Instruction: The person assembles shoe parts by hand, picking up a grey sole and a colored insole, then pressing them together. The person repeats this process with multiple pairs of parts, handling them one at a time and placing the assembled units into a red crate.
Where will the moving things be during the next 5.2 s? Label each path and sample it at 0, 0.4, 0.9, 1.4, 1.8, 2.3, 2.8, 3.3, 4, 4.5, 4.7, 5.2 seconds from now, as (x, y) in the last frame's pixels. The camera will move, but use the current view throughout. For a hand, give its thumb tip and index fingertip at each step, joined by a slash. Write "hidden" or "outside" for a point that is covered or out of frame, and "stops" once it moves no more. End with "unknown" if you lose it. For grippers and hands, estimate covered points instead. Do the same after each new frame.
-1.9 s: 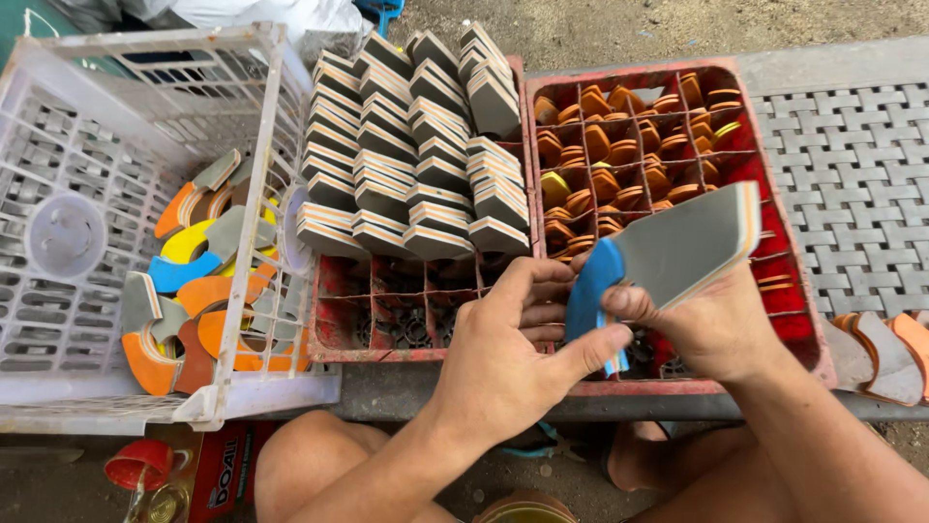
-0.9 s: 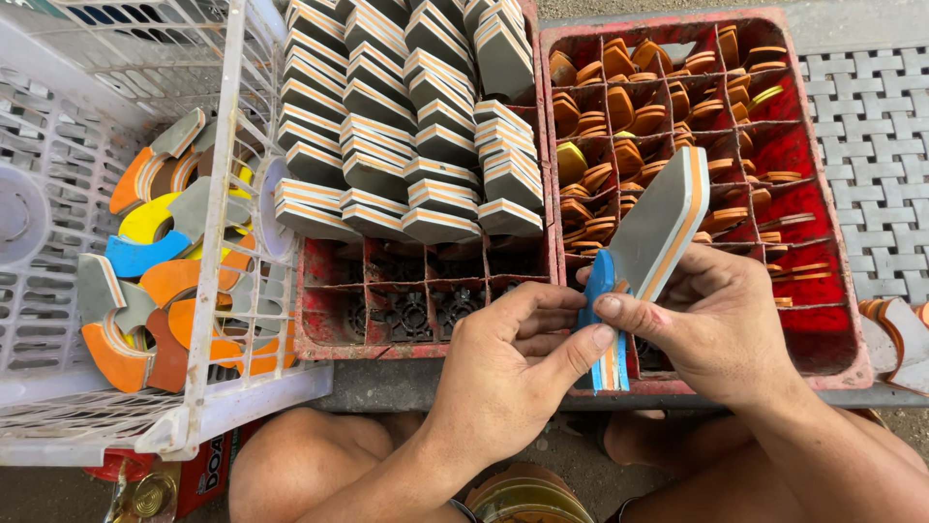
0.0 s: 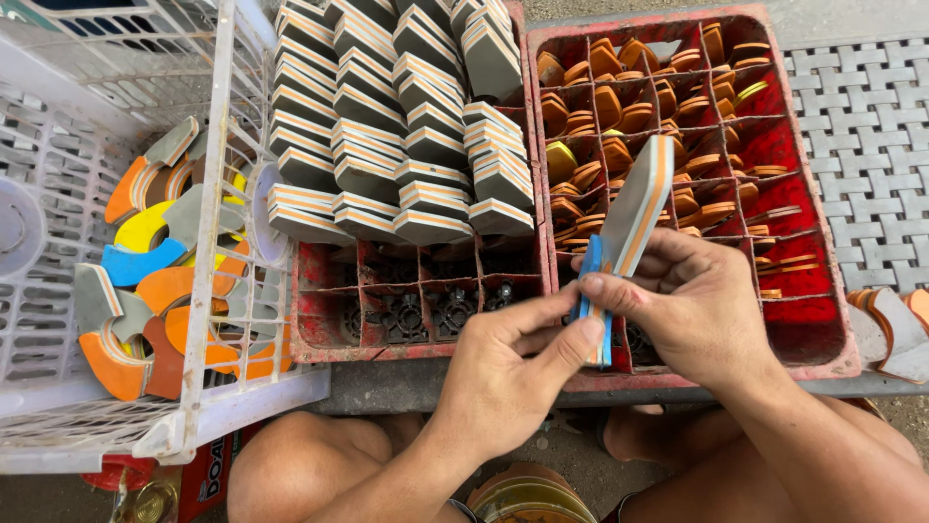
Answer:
grey layered foam piece with blue end: (620, 247) (624, 246) (622, 250) (629, 245) (639, 261) (637, 260) (662, 281) (698, 305) (613, 244) (606, 267) (608, 266) (551, 267)
left hand: (594, 330)/(593, 295) (592, 330)/(597, 282) (590, 330)/(596, 285) (595, 340)/(601, 298) (603, 342)/(601, 289) (602, 342)/(599, 291) (608, 355)/(621, 325) (639, 387)/(662, 402) (628, 384)/(581, 290) (622, 395)/(581, 359) (622, 395)/(584, 359) (589, 366)/(589, 328)
right hand: (596, 282)/(597, 252) (596, 280)/(600, 253) (595, 281)/(603, 247) (653, 245)/(614, 216) (595, 290)/(598, 253) (603, 297)/(599, 234) (763, 184)/(643, 268) (738, 211)/(649, 293) (602, 308)/(576, 265) (634, 331)/(570, 305) (631, 327)/(570, 305) (621, 436)/(631, 241)

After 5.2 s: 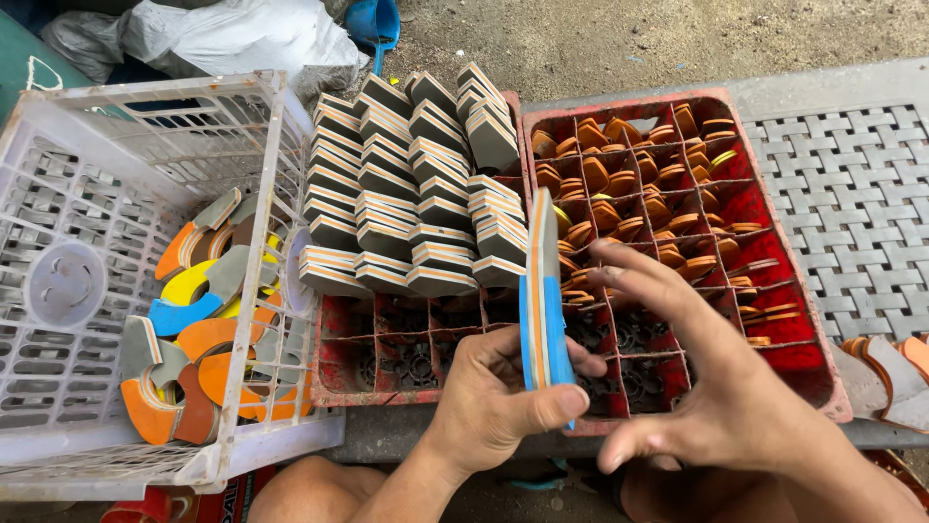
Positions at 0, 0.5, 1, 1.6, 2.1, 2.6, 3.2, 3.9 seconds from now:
grey layered foam piece with blue end: (543, 305) (551, 328) (552, 309) (580, 295) (590, 296) (578, 285) (599, 319) (619, 318)
left hand: (577, 394)/(581, 360) (578, 374)/(598, 368) (591, 396)/(596, 365) (610, 411)/(589, 364) (613, 405)/(583, 335) (591, 363)/(551, 306) (597, 435)/(561, 403) (603, 384)/(610, 363)
right hand: (609, 458)/(608, 282) (584, 420)/(555, 336) (571, 418)/(557, 324) (607, 358)/(626, 347) (622, 344)/(622, 317) (592, 361)/(590, 306) (623, 335)/(593, 300) (585, 338)/(578, 305)

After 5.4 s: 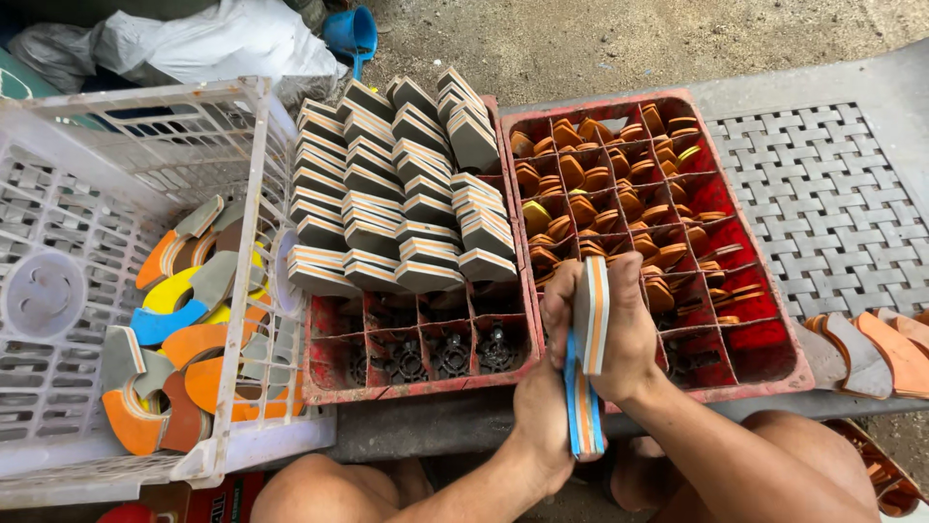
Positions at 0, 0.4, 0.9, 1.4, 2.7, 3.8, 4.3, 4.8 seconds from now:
grey layered foam piece with blue end: (586, 349) (582, 315) (601, 319) (582, 333) (608, 306) (592, 377) (593, 379) (576, 352)
left hand: (567, 348)/(595, 360) (508, 300)/(568, 346) (574, 363)/(573, 325) (566, 373)/(567, 330) (552, 345)/(599, 343) (590, 362)/(614, 404) (592, 369)/(618, 409) (561, 354)/(589, 382)
right hand: (643, 260)/(557, 317) (560, 355)/(548, 312) (572, 334)/(570, 304) (556, 343)/(558, 304) (577, 334)/(558, 301) (650, 277)/(575, 360) (665, 305)/(570, 356) (624, 284)/(562, 329)

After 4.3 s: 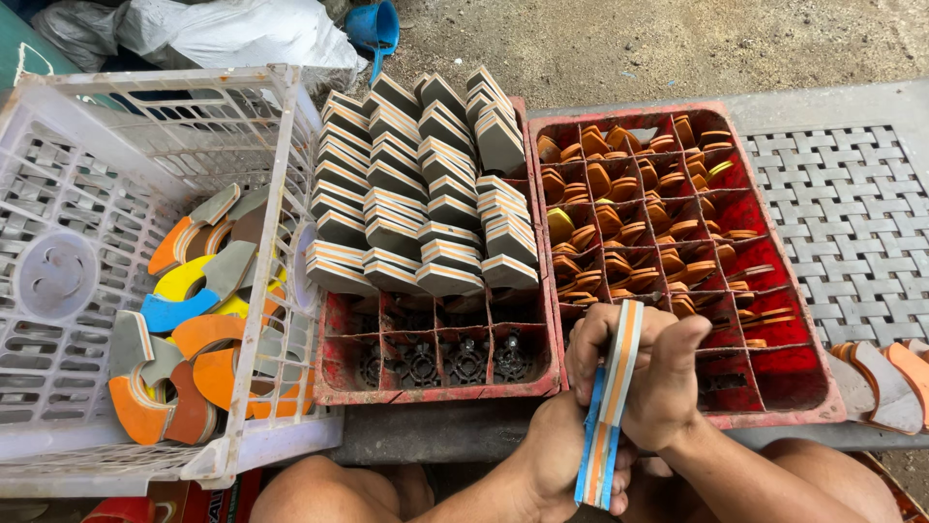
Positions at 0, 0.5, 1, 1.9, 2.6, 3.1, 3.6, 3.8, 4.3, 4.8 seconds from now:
grey layered foam piece with blue end: (610, 395) (594, 364) (603, 365) (496, 341) (443, 322) (325, 314) (219, 308) (180, 305) stops
left hand: (610, 385)/(635, 429) (577, 366)/(604, 397) (584, 354)/(622, 397) (516, 336)/(546, 401) (437, 298)/(482, 377) (81, 310)/(84, 351) unknown
right hand: (708, 329)/(593, 372) (664, 303)/(585, 343) (678, 296)/(595, 341) (584, 388)/(571, 381) (684, 312)/(693, 321) (710, 341)/(728, 340) (706, 336)/(721, 335) (693, 334)/(707, 330) (643, 359)/(658, 353) (641, 333)/(626, 309)

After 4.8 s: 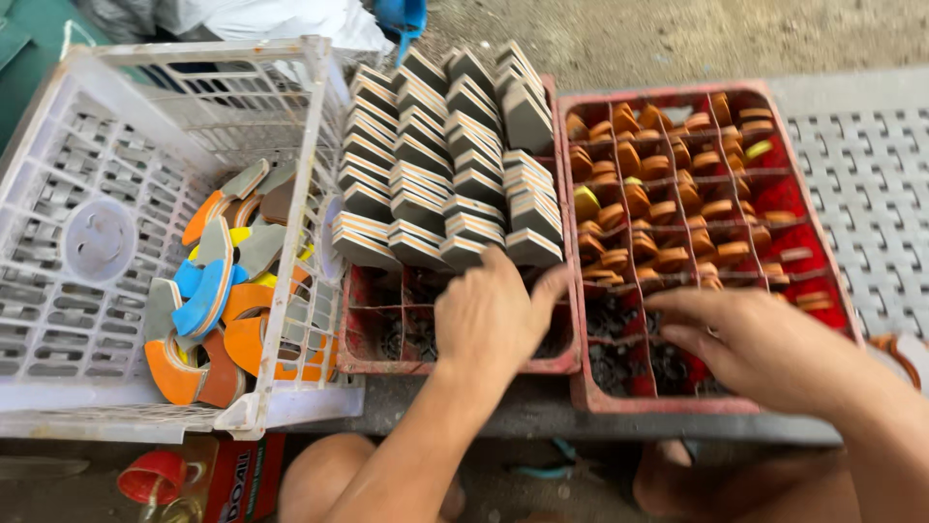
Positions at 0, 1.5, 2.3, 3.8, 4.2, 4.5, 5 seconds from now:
grey layered foam piece: (533, 248) (614, 266) (611, 287) (696, 290) (714, 277) (709, 278) (695, 275)
left hand: (570, 273)/(491, 282) (639, 337)/(620, 287) (630, 329)/(634, 325) (642, 350)/(621, 320) (654, 360)/(637, 324) (656, 363)/(639, 325) (654, 354)/(637, 320)
right hand: (671, 328)/(655, 303) (744, 309)/(763, 300) (731, 308)/(757, 310) (649, 329)/(641, 304) (660, 319)/(642, 295) (657, 320)/(639, 293) (650, 319)/(634, 296)

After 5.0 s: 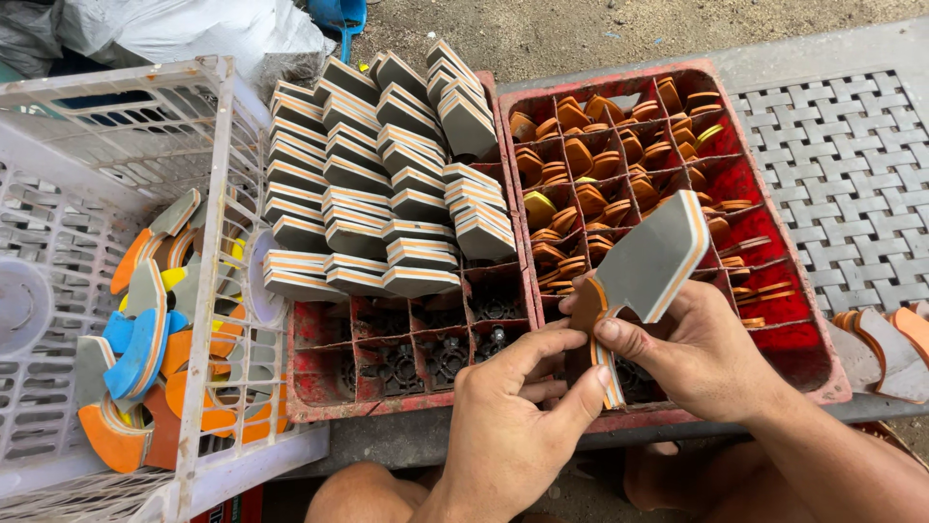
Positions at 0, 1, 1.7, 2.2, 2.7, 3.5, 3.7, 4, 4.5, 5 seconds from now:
grey layered foam piece: (642, 276) (635, 278) (617, 259) (625, 263) (635, 273) (699, 283) (719, 284) (675, 319) (657, 315) (620, 317)
brown and orange foam piece: (586, 327) (591, 319) (595, 309) (597, 315) (595, 317) (610, 346) (626, 352) (613, 340) (605, 339) (590, 321)
left hand: (605, 372)/(587, 333) (607, 368)/(593, 335) (600, 359)/(590, 318) (590, 358)/(595, 330) (598, 368)/(594, 335) (609, 372)/(628, 369) (609, 378)/(635, 379) (623, 384)/(624, 345) (613, 385)/(615, 357) (606, 373)/(603, 336)
right hand: (603, 327)/(587, 301) (602, 334)/(585, 316) (602, 305)/(591, 293) (603, 315)/(594, 296) (603, 322)/(595, 297) (637, 337)/(616, 289) (648, 341)/(625, 295) (625, 349)/(620, 312) (616, 351)/(607, 325) (596, 340)/(589, 306)

